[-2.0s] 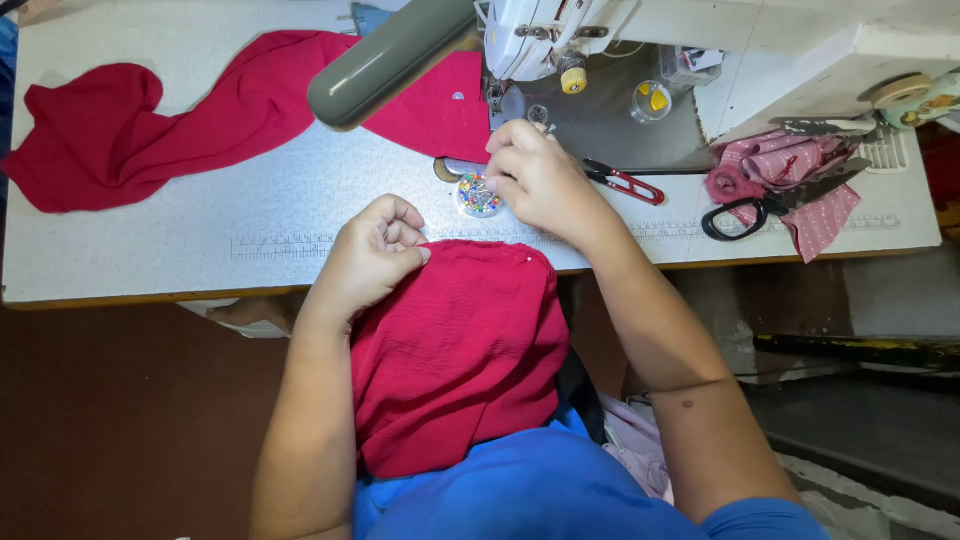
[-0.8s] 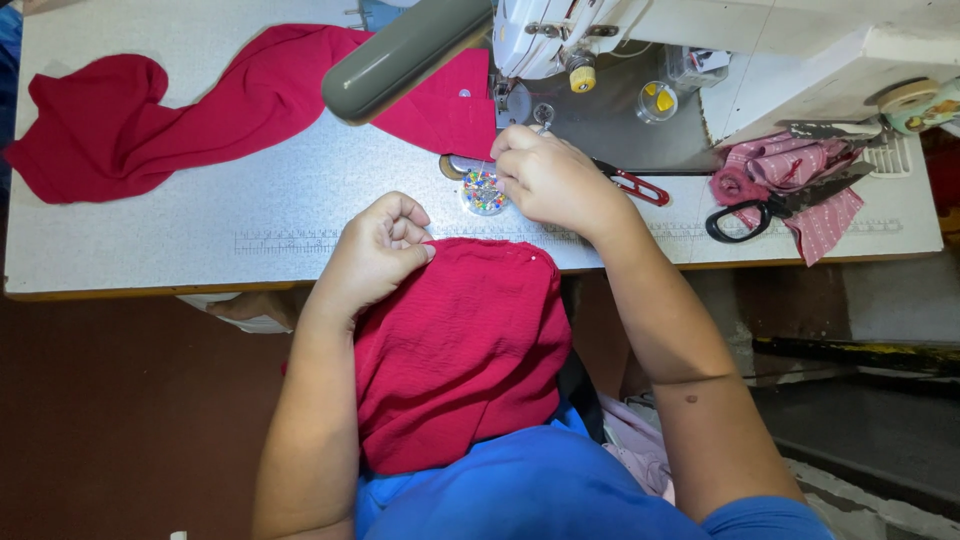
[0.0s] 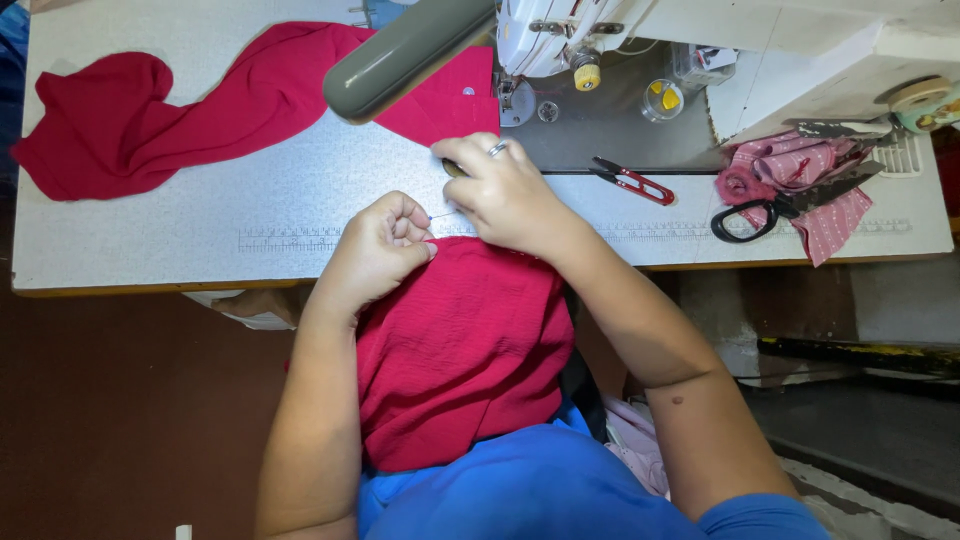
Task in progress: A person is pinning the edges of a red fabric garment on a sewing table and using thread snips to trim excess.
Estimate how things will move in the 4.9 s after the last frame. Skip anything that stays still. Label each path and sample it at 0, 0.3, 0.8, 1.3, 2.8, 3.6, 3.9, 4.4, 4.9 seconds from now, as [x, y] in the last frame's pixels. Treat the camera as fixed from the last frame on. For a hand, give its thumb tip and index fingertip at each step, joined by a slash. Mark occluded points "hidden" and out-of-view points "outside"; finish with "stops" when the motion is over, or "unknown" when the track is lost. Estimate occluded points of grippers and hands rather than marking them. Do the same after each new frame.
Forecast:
red fabric garment: [461, 349] [462, 349] [460, 352] [459, 352] [456, 364] [460, 367] [458, 370] [465, 377] [466, 375]
clear round pin container: [484, 191] [483, 191] [503, 189] hidden [586, 123] stops
blue-headed sewing pin: [442, 216] [442, 216] [440, 217] [439, 217] hidden hidden [451, 275] hidden hidden
left hand: [423, 250]/[426, 223] [425, 251]/[437, 222] [424, 251]/[436, 219] [428, 250]/[428, 217] [421, 273]/[417, 230] [422, 274]/[415, 238] [419, 278]/[416, 241] [439, 288]/[437, 249] [421, 290]/[425, 261]
right hand: [449, 200]/[455, 201] [491, 211]/[463, 173] [497, 201]/[486, 182] [551, 145]/[541, 111] [452, 250]/[449, 252] [448, 268]/[447, 269] [460, 266]/[465, 269] [462, 276]/[471, 286] [470, 274]/[480, 277]

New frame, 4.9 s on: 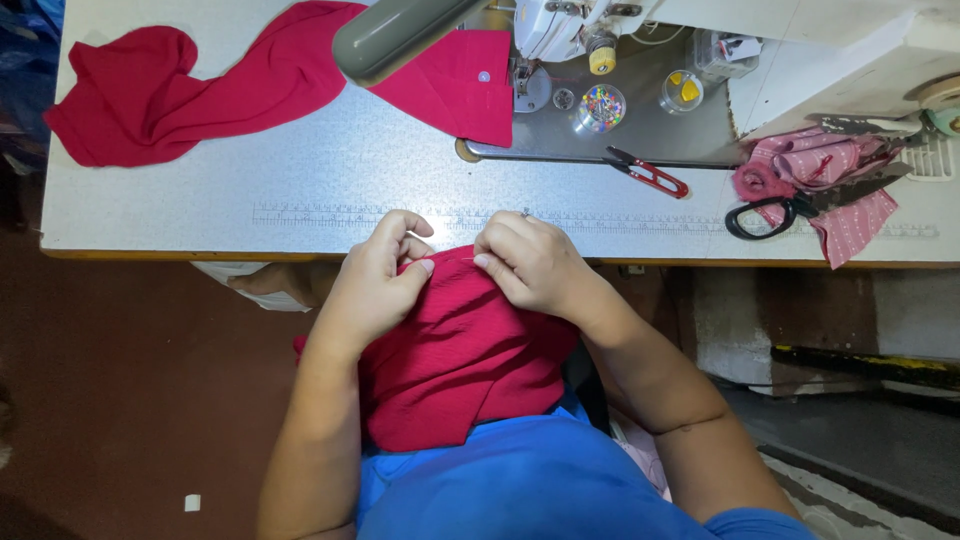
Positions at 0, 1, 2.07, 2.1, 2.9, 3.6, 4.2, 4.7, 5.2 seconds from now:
red fabric garment: [465, 353] [460, 351] [448, 351] [450, 353] [417, 345] [430, 323] [479, 366] [440, 345] [424, 355]
left hand: [425, 266]/[430, 238] [433, 279]/[432, 239] [371, 371]/[357, 330] [374, 379]/[361, 337] [315, 295]/[300, 254] [494, 394]/[466, 400] [423, 334]/[421, 346] [363, 317]/[352, 310] [344, 342]/[343, 324]
right hand: [473, 252]/[484, 257] [471, 256]/[477, 260] [546, 308]/[541, 309] [554, 310]/[548, 310] [562, 275]/[565, 268] [590, 250]/[588, 250] [694, 392]/[691, 385] [550, 258]/[550, 259] [506, 300]/[506, 300]

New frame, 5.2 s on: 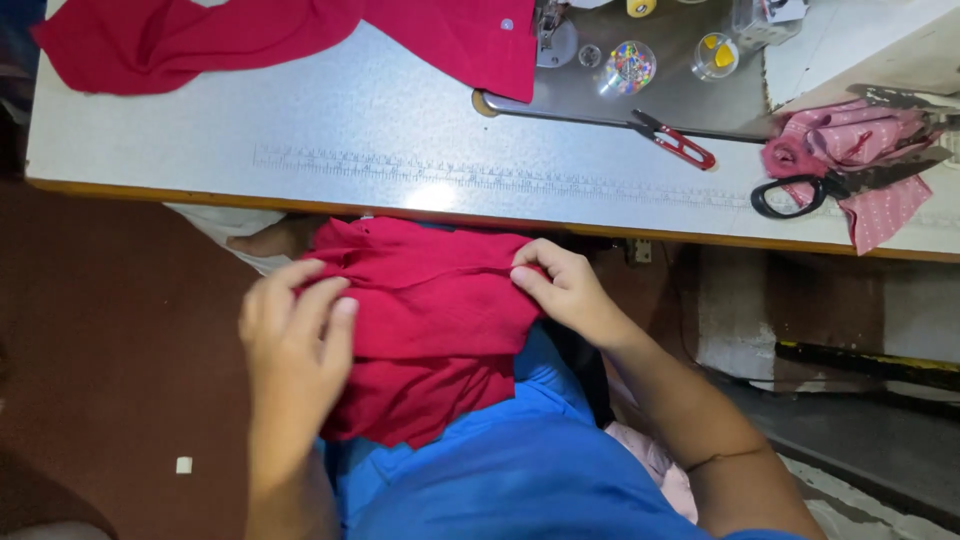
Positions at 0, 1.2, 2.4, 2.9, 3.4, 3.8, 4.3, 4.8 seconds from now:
blue-headed sewing pin: hidden hidden [507, 277] hidden hidden hidden hidden [547, 279]
left hand: [344, 301]/[344, 283] [414, 275]/[408, 275] [415, 300]/[417, 274] [422, 312]/[427, 286] [431, 308]/[449, 307] [446, 308]/[447, 305] [438, 305]/[439, 289] [449, 295]/[447, 286]
right hand: [515, 271]/[516, 271] [528, 262]/[525, 267] [520, 277]/[510, 256] [489, 293]/[491, 292] [507, 288]/[509, 275] [518, 280]/[519, 278] [520, 275]/[521, 269] [627, 102]/[648, 44]

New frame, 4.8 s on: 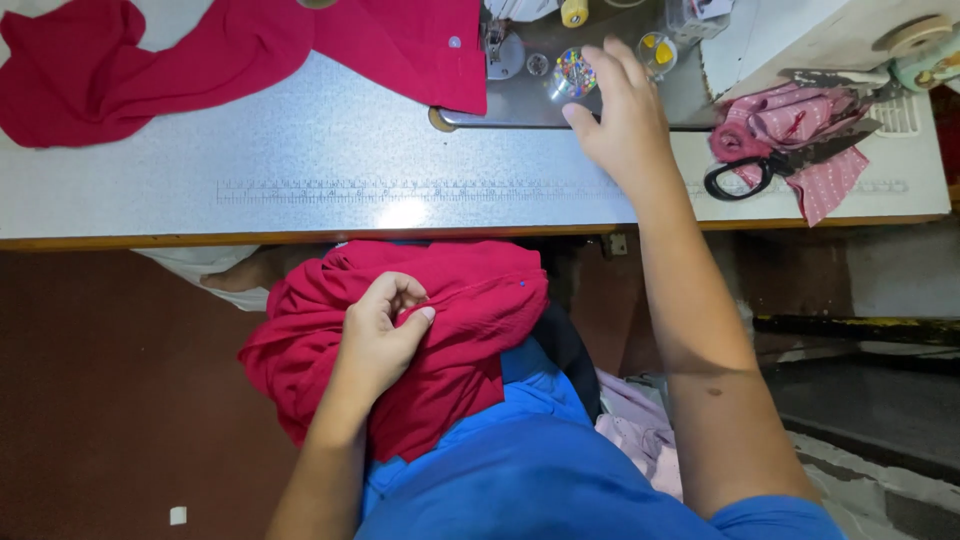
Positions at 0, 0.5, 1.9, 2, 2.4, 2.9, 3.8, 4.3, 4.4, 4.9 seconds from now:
red fabric garment: [425, 337] [419, 343] [411, 342] [411, 343] [406, 349] stops
clear round pin container: [571, 73] [530, 101] [504, 102] stops
yellow-headed sewing pin: hidden hidden hidden hidden hidden [462, 338] [455, 317] [452, 306] [452, 309] [444, 311]
left hand: [426, 309]/[423, 299] [430, 308]/[427, 297] [421, 305]/[416, 293] [419, 305]/[414, 293] [419, 313]/[412, 289] [417, 326]/[413, 307] [427, 317]/[411, 285] [424, 320]/[415, 283] [423, 318]/[419, 280] [429, 318]/[423, 281]
right hand: [575, 106]/[587, 51] [525, 125]/[512, 67] [520, 91]/[525, 97] [525, 86]/[528, 93] [448, 299]/[448, 302] [467, 327]/[464, 329] [457, 312]/[457, 303] [450, 302]/[468, 301] [453, 304]/[468, 302] [444, 310]/[460, 306]

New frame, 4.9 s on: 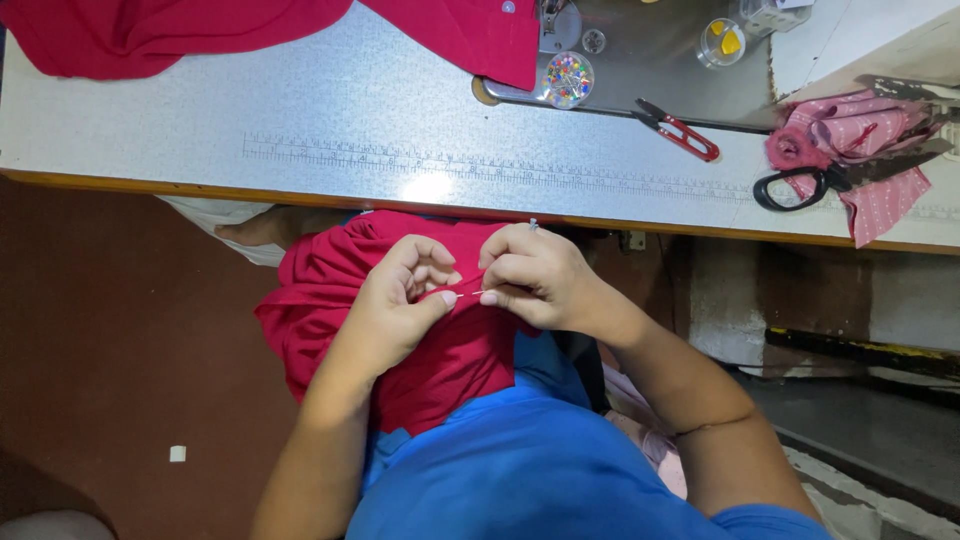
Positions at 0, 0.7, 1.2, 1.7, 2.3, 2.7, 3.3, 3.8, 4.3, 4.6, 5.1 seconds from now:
red fabric garment: [430, 333] [441, 336] [437, 331] [427, 325] [401, 319] [360, 336] [440, 314] [465, 322] [439, 325] [430, 313] [433, 305]
yellow-headed sewing pin: [473, 294] [470, 299] [475, 297] [480, 284] [459, 301] [522, 362] [582, 264] [657, 367] [534, 277] [527, 274] hidden
left hand: [454, 299]/[452, 260] [452, 305]/[453, 275] [457, 295]/[457, 267] [383, 285]/[374, 255] [376, 414]/[332, 331] [354, 455]/[319, 391] [306, 323]/[259, 284] [458, 306]/[418, 236] [353, 265]/[335, 237] [462, 322]/[446, 272] [459, 355]/[450, 318]
right hand: [474, 293]/[489, 291] [470, 298]/[495, 292] [476, 299]/[483, 295] [506, 291]/[502, 266] [468, 315]/[477, 299] [518, 353]/[518, 335] [616, 275]/[578, 241] [640, 357]/[632, 343] [555, 277]/[533, 259] [521, 288]/[519, 258] [539, 294]/[536, 293]

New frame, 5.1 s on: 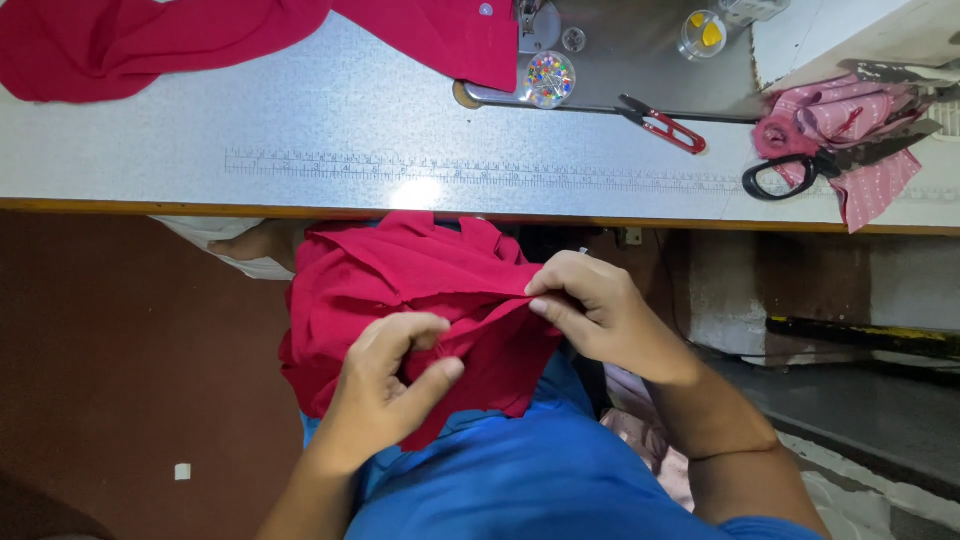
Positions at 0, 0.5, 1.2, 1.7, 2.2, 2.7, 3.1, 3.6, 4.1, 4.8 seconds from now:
red fabric garment: [427, 315] [433, 324] [433, 321] [439, 328] [425, 328] [441, 328] [437, 323] [443, 334] [434, 328] [423, 325]
red thread snips: [665, 126] [665, 126] [665, 126] [665, 126] [665, 126] [665, 126] [659, 143] [520, 288] [500, 383] [496, 352]
left hand: [455, 364]/[446, 327] [418, 307]/[428, 300] [454, 327]/[454, 320] [403, 312]/[407, 299] [355, 261]/[327, 223] [428, 269]/[424, 253] [424, 279]/[404, 277] [432, 295]/[407, 232] [426, 300]/[416, 276] [430, 306]/[378, 278]
right hand: [534, 298]/[531, 298] [541, 313]/[534, 309] [570, 296]/[548, 299] [563, 301]/[541, 299] [486, 322]/[483, 309] [659, 154]/[668, 123] [678, 145]/[664, 137] [497, 297]/[506, 280] [502, 344]/[501, 341] [502, 351]/[470, 305]

